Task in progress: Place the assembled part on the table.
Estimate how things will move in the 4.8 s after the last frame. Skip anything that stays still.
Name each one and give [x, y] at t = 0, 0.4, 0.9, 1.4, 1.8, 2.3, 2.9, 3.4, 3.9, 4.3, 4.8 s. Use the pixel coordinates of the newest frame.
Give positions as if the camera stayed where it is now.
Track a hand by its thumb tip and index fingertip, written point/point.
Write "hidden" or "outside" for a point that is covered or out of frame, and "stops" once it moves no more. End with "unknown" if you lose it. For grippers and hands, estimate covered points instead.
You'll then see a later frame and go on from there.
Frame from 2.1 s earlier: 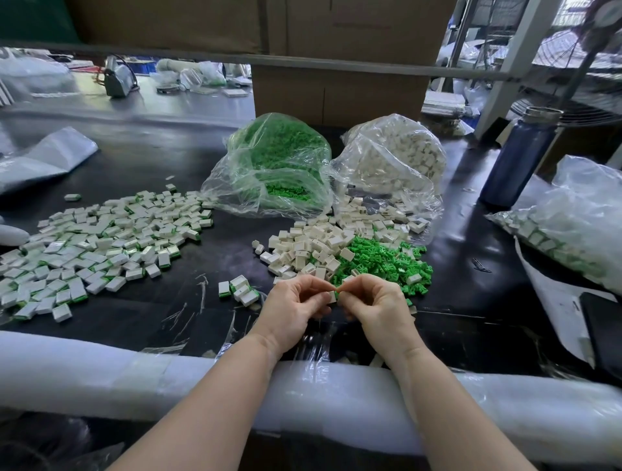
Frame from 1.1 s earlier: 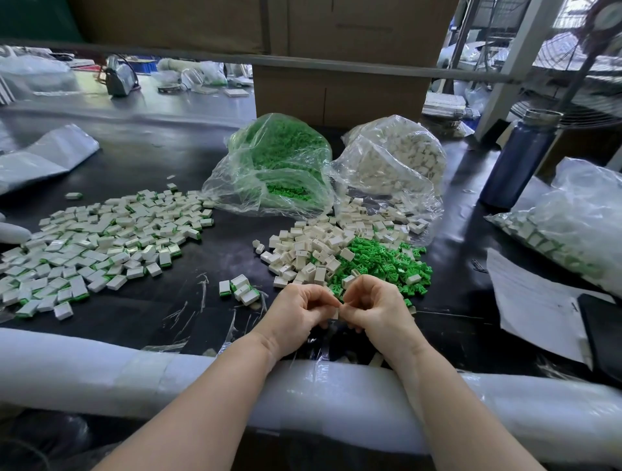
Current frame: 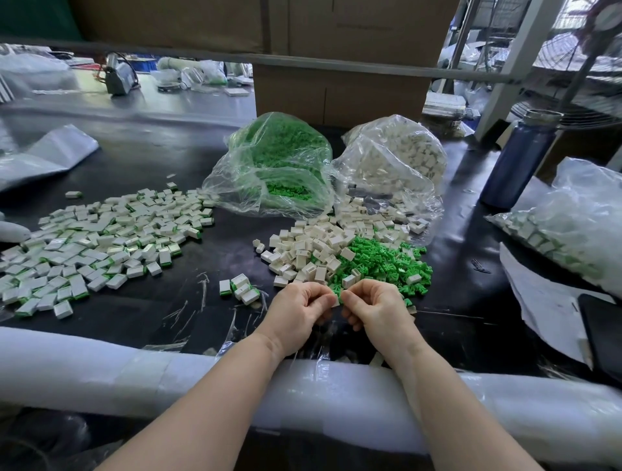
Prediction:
left hand: [334, 295]/[340, 299] [337, 299]/[341, 307] [338, 291]/[346, 292] [338, 294]/[345, 290] [337, 302]/[349, 297] [340, 307]/[351, 303] stops
right hand: [338, 292]/[339, 302] [338, 295]/[340, 304] [336, 289]/[340, 295] [337, 279]/[329, 286] [331, 287]/[325, 301] [333, 293]/[326, 303] stops

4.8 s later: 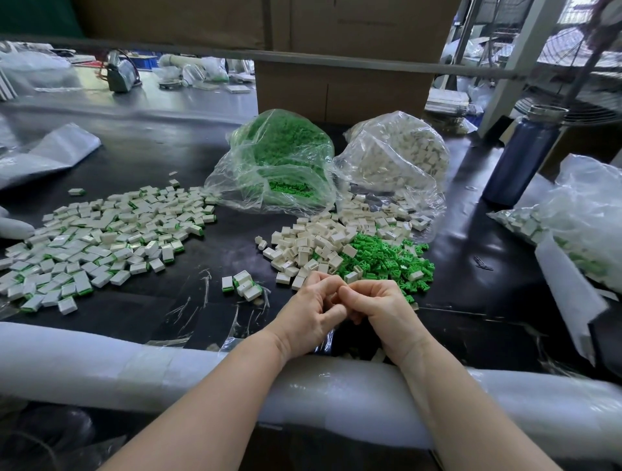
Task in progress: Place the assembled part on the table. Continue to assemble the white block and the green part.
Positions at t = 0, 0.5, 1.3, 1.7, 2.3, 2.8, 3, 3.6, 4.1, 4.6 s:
white block with green insert: hidden hidden [339, 286] [339, 287] hidden hidden hidden [253, 284] stops
small white block: hidden hidden hidden hidden [299, 281] [299, 281] [299, 278] [337, 288] [338, 291] [338, 294]
small green insert: hidden hidden hidden hidden [361, 301] [357, 294] [355, 291] [350, 282] [341, 286] [340, 288]
left hand: [347, 304]/[352, 301] [342, 302]/[350, 301] [340, 287]/[343, 286] [339, 289]/[342, 285] [268, 270]/[273, 262] [290, 272]/[283, 271] [302, 272]/[289, 272] [340, 292]/[337, 290] [341, 293]/[340, 290] [334, 289]/[341, 285]
right hand: [334, 290]/[329, 302] [334, 289]/[327, 300] [344, 280]/[341, 278] [340, 286]/[344, 289] [367, 279]/[367, 283] [357, 287]/[366, 294] [354, 288]/[366, 291] [348, 279]/[350, 277] [341, 283]/[343, 285] [342, 290]/[344, 282]

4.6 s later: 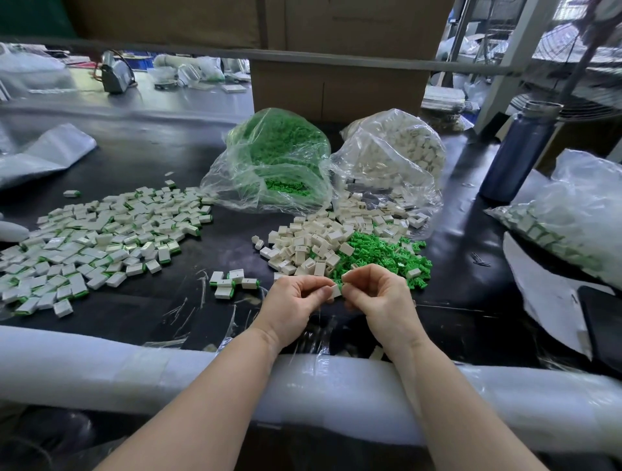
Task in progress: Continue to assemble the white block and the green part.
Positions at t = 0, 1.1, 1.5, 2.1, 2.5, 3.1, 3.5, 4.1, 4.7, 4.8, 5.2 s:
left hand: [332, 288]/[338, 283] [335, 292]/[343, 287] [337, 286]/[339, 287] [335, 294]/[339, 298] [335, 293]/[340, 297] [334, 287]/[340, 288] [334, 294]/[338, 297] [336, 291]/[342, 289] [338, 292]/[343, 286] [342, 296]/[348, 289] [341, 301]/[348, 294]
right hand: [339, 288]/[341, 281] [339, 293]/[343, 289] [340, 283]/[338, 285] [335, 292]/[338, 300] [336, 292]/[339, 300] [339, 284]/[339, 287] [337, 291]/[338, 299] [331, 288]/[337, 292] [332, 277]/[325, 287] [330, 279]/[323, 295] [330, 288]/[324, 299]

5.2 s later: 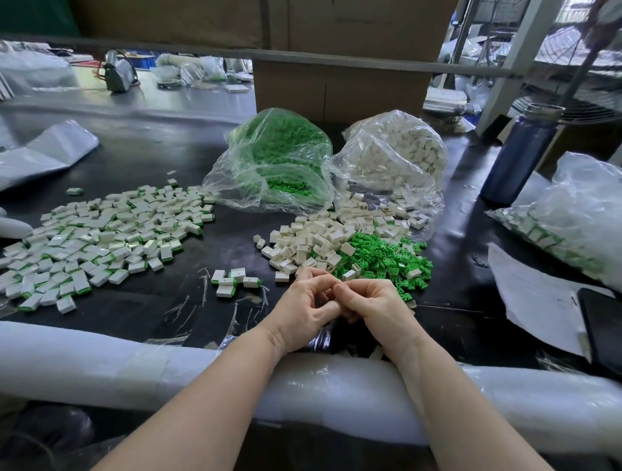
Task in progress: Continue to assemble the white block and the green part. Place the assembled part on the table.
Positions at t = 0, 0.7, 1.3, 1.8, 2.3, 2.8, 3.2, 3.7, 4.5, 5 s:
white block with green insert: [252, 283] [252, 283] [252, 283] [252, 283] [252, 283] [252, 283] [252, 283] [246, 278] [237, 271] [237, 271]
small white block: [282, 277] [282, 277] [282, 277] [282, 277] [282, 277] [282, 277] [282, 277] [282, 277] [282, 277] [298, 285]
left hand: [342, 300]/[349, 294] [344, 302]/[350, 297] [346, 304]/[353, 301] [341, 301]/[348, 299] [342, 302]/[352, 298] [341, 290]/[345, 288] [340, 291]/[345, 286] [274, 264]/[279, 249] [285, 275]/[274, 263] [298, 277]/[291, 275]
right hand: [331, 288]/[325, 298] [332, 289]/[327, 300] [332, 290]/[328, 303] [332, 288]/[327, 301] [332, 288]/[329, 301] [336, 286]/[339, 286] [339, 280]/[341, 284] [356, 271]/[359, 283] [350, 286]/[348, 281] [342, 284]/[349, 281]

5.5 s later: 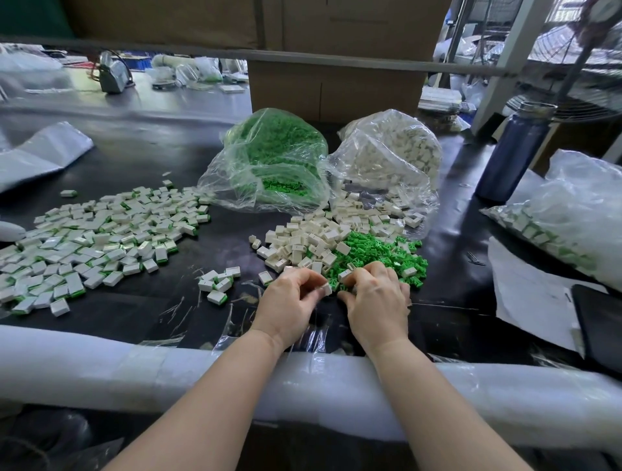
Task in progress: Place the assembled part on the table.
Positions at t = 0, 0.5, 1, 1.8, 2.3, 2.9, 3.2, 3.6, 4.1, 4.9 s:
left hand: [328, 287]/[329, 283] [331, 288]/[332, 285] [328, 284]/[327, 281] [328, 282]/[332, 282] [326, 289]/[336, 288] [326, 288]/[338, 284] [332, 287]/[335, 281] [327, 279]/[332, 285] [328, 289]/[332, 295] [329, 282]/[334, 286]
right hand: [338, 283]/[345, 275] [334, 283]/[337, 280] [340, 280]/[341, 277] [333, 286]/[333, 285] [330, 297]/[333, 292] [329, 296]/[332, 291] [334, 283]/[334, 283] [330, 285]/[331, 294] [328, 295]/[334, 305] [335, 283]/[334, 288]

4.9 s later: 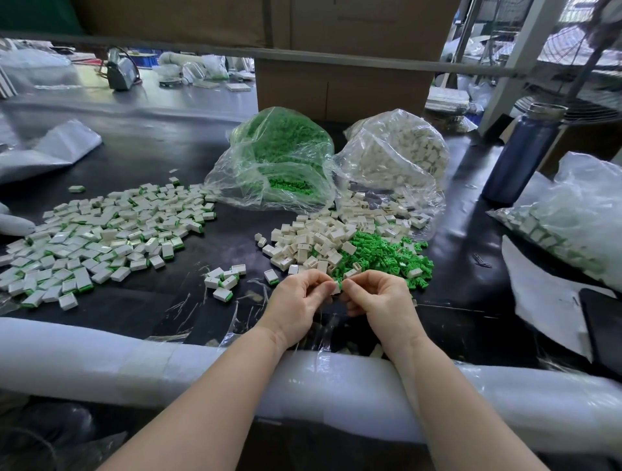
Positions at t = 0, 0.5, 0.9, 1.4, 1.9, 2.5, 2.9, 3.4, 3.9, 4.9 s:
small white block: [335, 289] [335, 298] [335, 292] [337, 295] [337, 301] [337, 304] [341, 294] [334, 290] hidden hidden
left hand: [335, 281]/[340, 285] [335, 290]/[340, 290] [340, 296]/[338, 286] [335, 288]/[341, 293] [336, 292]/[338, 297] [336, 296]/[337, 302] [339, 288]/[344, 293] [336, 292]/[341, 292] [339, 292]/[346, 286] [342, 301]/[349, 295]
right hand: [341, 282]/[340, 288] [335, 290]/[339, 299] [341, 285]/[342, 283] [337, 285]/[338, 293] [338, 293]/[340, 300] [338, 297]/[340, 304] [339, 286]/[340, 292] [332, 288]/[337, 292] [331, 281]/[324, 296] [334, 289]/[325, 300]

